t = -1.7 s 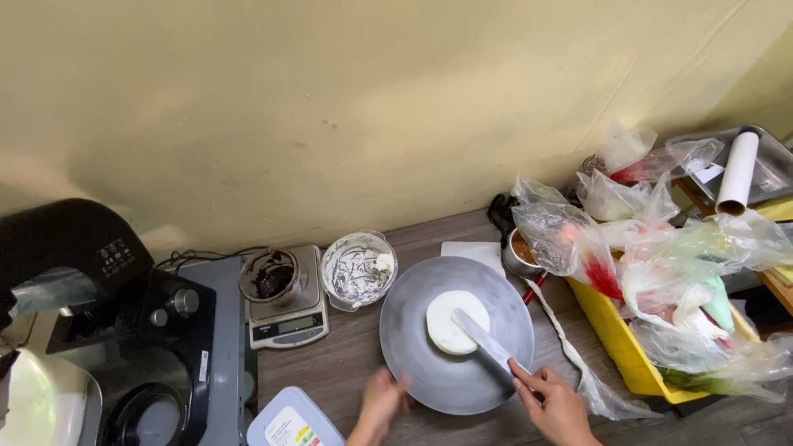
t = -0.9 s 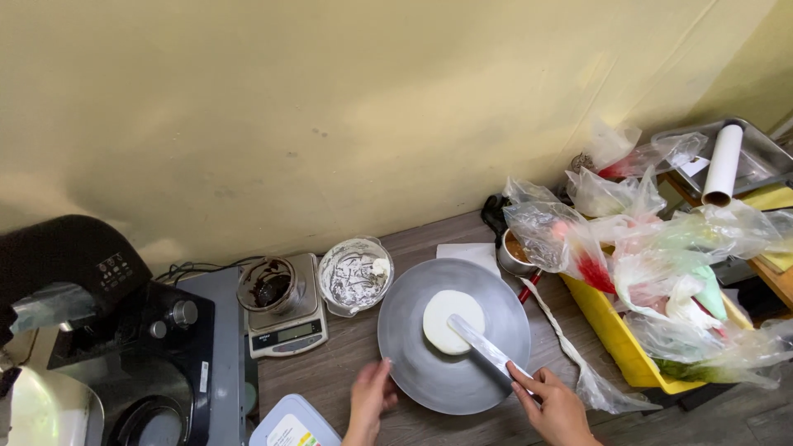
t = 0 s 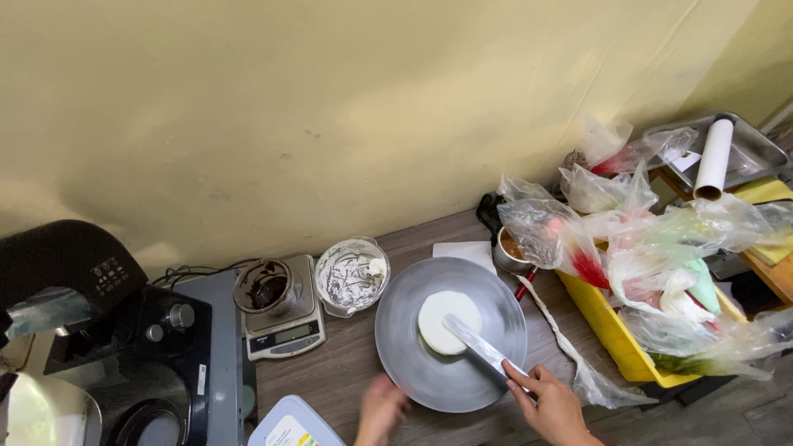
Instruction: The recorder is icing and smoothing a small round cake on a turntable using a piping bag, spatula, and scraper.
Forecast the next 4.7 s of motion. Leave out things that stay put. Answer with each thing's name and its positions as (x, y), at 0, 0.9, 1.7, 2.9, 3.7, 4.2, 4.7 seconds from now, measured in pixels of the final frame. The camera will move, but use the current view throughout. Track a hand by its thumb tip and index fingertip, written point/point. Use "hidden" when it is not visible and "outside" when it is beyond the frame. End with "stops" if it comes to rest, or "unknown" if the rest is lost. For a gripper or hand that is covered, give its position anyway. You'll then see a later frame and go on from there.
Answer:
round grey metal turntable: (451, 334) (448, 333) (453, 336) (474, 333) stops
small round white iced cake: (449, 322) (448, 319) (452, 320) (473, 317) stops
long icing spatula with wooden handle: (488, 353) (485, 347) (470, 371) (413, 371) hidden hidden (533, 387)
clear bowl of white cream: (352, 275) (352, 275) (352, 275) (357, 387) (355, 433) (325, 333) (327, 286)
left hand: (408, 389)/(405, 383) (405, 395)/(406, 390) (404, 408)/(408, 383) (305, 386)/(313, 396) (312, 421)/(306, 436) (288, 341)/(304, 340) (318, 312)/(326, 312)
right hand: (511, 388)/(503, 362) (509, 381)/(501, 358) (493, 400)/(484, 376) (462, 410)/(444, 378) unknown

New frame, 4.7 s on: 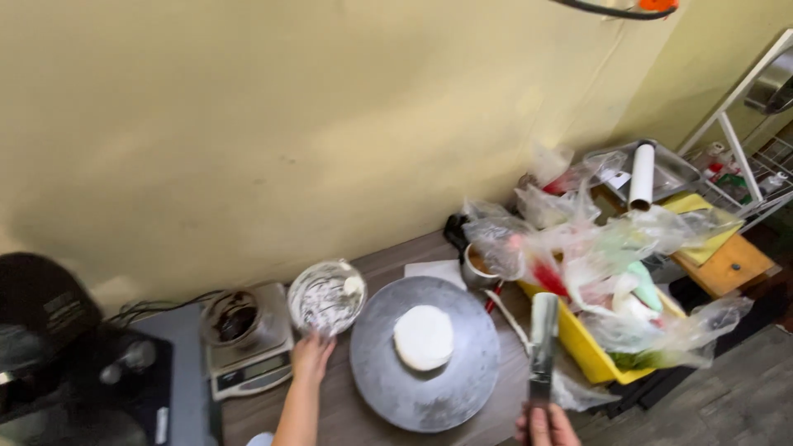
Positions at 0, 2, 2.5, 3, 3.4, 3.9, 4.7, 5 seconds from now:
round grey metal turntable: (425, 353) (425, 353) (425, 353) (425, 353) (504, 260) (502, 261) (501, 263) (510, 255)
small round white iced cake: (424, 337) (424, 337) (424, 337) (424, 337) (510, 239) (507, 242) (508, 243) (518, 234)
long icing spatula with wooden handle: (541, 369) hidden (342, 385) (336, 391) (331, 397) stops
clear bowl of white cream: (327, 299) (429, 213) stops
plastic card scraper: hidden (480, 328) (547, 317) (532, 293) (512, 296) (524, 291) (497, 303) (496, 303)
right hand: (535, 410)/(528, 405) (488, 327)/(479, 321) (550, 327)/(549, 311) (541, 302)/(549, 297) (521, 302)/(527, 295) (533, 300)/(528, 295) (505, 317)/(504, 309) (502, 318)/(501, 311)

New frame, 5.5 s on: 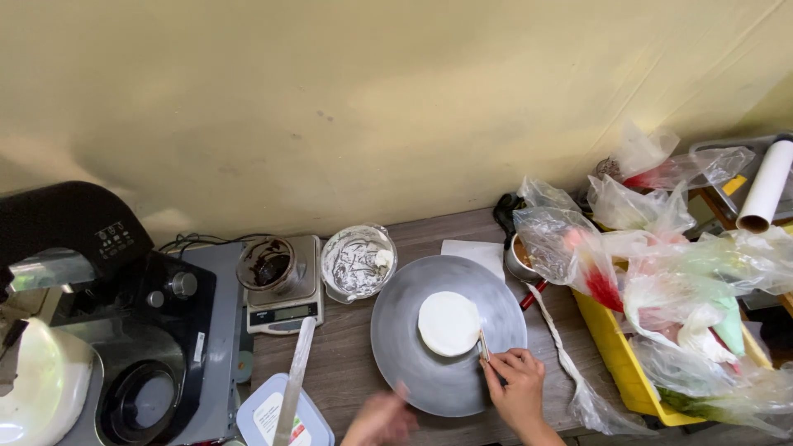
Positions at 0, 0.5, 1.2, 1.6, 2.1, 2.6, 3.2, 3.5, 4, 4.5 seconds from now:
plastic card scraper: (483, 344) (479, 348) (475, 348) (476, 350) (478, 351) (477, 357) (466, 367) (463, 363) (466, 360) (466, 357)
left hand: (408, 394)/(409, 406) (412, 402)/(412, 401) (401, 394)/(400, 395) (413, 404)/(411, 407) (417, 407)/(416, 405) (399, 396)/(398, 379) (373, 398)/(384, 384) (371, 376)/(399, 386) (327, 378)/(364, 367) (318, 381)/(363, 367)

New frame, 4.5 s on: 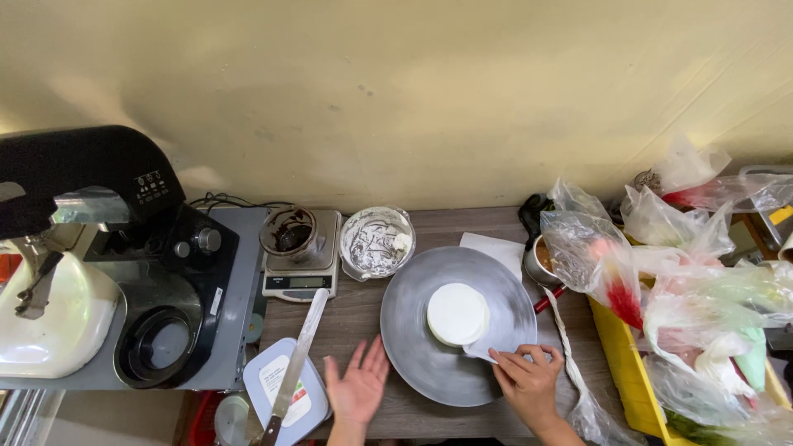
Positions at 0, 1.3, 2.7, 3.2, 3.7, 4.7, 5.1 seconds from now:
long icing spatula with wooden handle: (294, 367) (294, 367) (386, 373) hidden hidden (340, 322) (381, 344)
plastic card scraper: (481, 353) (488, 345) (400, 336) (431, 327) (415, 368) (466, 329) (404, 333)
left hand: (330, 355)/(374, 348) (335, 352)/(387, 355) (367, 422)/(368, 419) unknown
right hand: (493, 364)/(491, 351) (498, 349)/(500, 332) (421, 345)/(419, 340) (447, 346)/(449, 339) (433, 381)/(435, 380) (479, 344)/(479, 342) (417, 347)/(425, 343)

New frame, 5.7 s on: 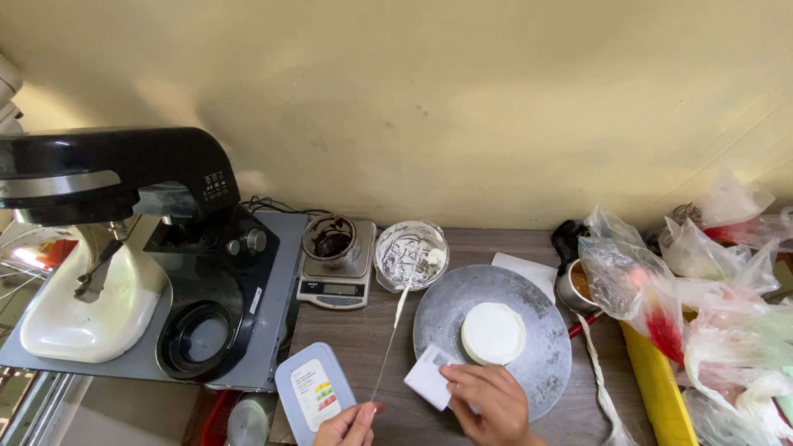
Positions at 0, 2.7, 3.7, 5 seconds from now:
long icing spatula with wooden handle: (385, 358) (416, 342) (399, 353) (428, 360)
plastic card scraper: (434, 375) (409, 330) (444, 376) (450, 359)
left hand: (371, 409)/(383, 411) (394, 427)/(396, 405) (378, 427)/(381, 408) (402, 427)/(407, 404)
right hand: (446, 386)/(451, 383) (425, 335)/(424, 336) (464, 380)/(472, 378) (465, 356)/(461, 361)

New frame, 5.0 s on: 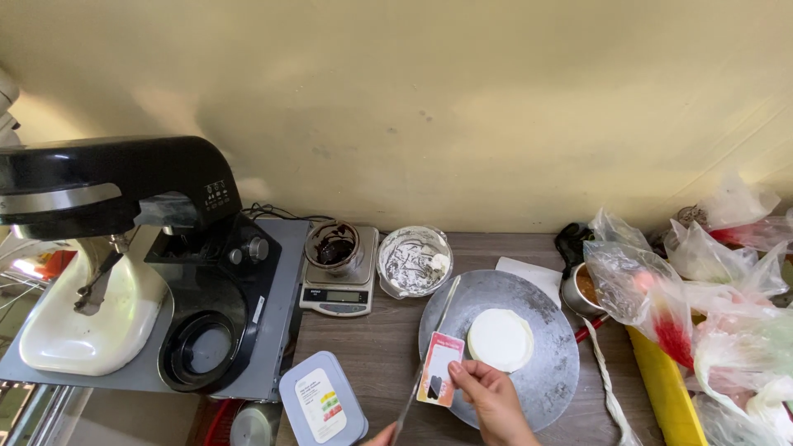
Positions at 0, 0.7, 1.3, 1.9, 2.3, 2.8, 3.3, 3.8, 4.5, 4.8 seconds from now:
small round white iced cake: (501, 339) (501, 339) (501, 339) (501, 339) (484, 342) (487, 339) (492, 338) stops
long icing spatula with wooden handle: (421, 368) (402, 276) (395, 272) stops
plastic card scraper: (440, 369) (525, 401) (500, 425) (484, 445) (563, 379) (532, 359) (529, 371) stops
left hand: (395, 437)/(401, 414) (386, 305)/(381, 287) (435, 363)/(436, 355) (481, 442)/(474, 430) (413, 368)/(395, 356) (440, 413)/(423, 416) (432, 389)/(432, 396) (455, 429)/(450, 439) (437, 400)/(434, 405) (433, 404)/(432, 401)
right hand: (456, 366)/(451, 371) (532, 426)/(544, 397) outside/(512, 418) outside/(501, 443) (564, 402)/(573, 395) (534, 379)/(545, 375) (531, 390)/(540, 384) (529, 395)/(539, 389) stops

